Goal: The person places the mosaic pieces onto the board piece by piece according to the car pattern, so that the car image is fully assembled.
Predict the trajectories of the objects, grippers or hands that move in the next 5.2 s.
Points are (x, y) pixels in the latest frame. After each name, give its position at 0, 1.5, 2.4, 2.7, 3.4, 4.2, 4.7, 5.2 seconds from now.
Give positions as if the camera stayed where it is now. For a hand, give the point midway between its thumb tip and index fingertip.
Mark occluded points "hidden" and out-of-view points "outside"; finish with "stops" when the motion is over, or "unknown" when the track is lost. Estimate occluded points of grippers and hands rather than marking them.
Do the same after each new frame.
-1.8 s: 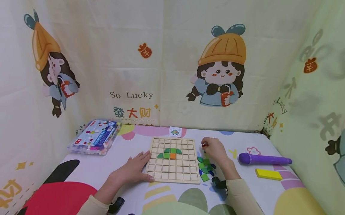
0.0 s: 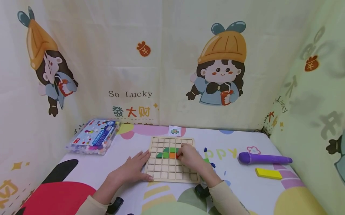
dark green quarter-circle mosaic piece: hidden (199, 157) (198, 153) (196, 152) (185, 155) stops
right hand: (178, 159) (199, 160) (200, 155) (195, 153) (184, 155) (188, 157) (201, 158) (206, 163)

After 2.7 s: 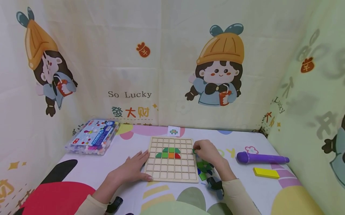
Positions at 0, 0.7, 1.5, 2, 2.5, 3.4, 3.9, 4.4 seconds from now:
dark green quarter-circle mosaic piece: (195, 152) (184, 154) stops
right hand: (194, 152) (183, 155) (187, 157) (200, 157) (205, 163) (203, 164) (209, 166) (210, 169)

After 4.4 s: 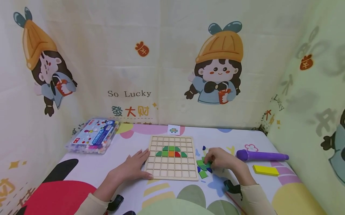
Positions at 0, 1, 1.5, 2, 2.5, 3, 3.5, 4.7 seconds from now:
dark green quarter-circle mosaic piece: (208, 165) (195, 159) (181, 156) (168, 158) (158, 158) stops
right hand: (209, 167) (196, 161) (180, 158) (167, 158) (157, 158) (156, 159) (159, 159) (193, 159)

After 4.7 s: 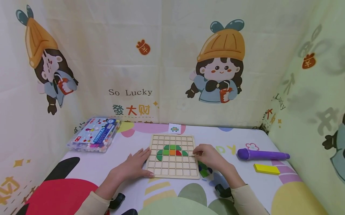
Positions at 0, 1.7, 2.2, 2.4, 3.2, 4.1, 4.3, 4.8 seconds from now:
light green square mosaic piece: hidden (199, 155) (187, 156) (182, 156) (166, 156) stops
right hand: (194, 158) (201, 155) (188, 156) (183, 156) (166, 157) (172, 158) (177, 158) (191, 157)

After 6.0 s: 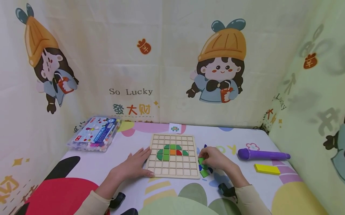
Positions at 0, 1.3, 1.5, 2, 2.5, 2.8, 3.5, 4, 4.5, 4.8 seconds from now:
light green square mosaic piece: (201, 161) (184, 155) (180, 156) (173, 157) stops
right hand: (201, 163) (185, 155) (180, 156) (173, 157) (173, 159) (176, 160) (188, 160) (200, 169) (205, 175) (205, 176)

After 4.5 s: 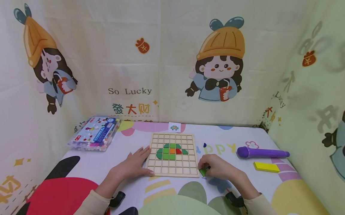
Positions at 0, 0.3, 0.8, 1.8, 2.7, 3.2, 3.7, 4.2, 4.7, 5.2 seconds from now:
light green square mosaic piece: (203, 172) (204, 173) (204, 174) (186, 159) (179, 157) stops
right hand: (204, 174) (204, 175) (205, 177) (186, 160) (178, 156) (181, 160) (193, 159) (204, 165) (205, 167) (204, 163)

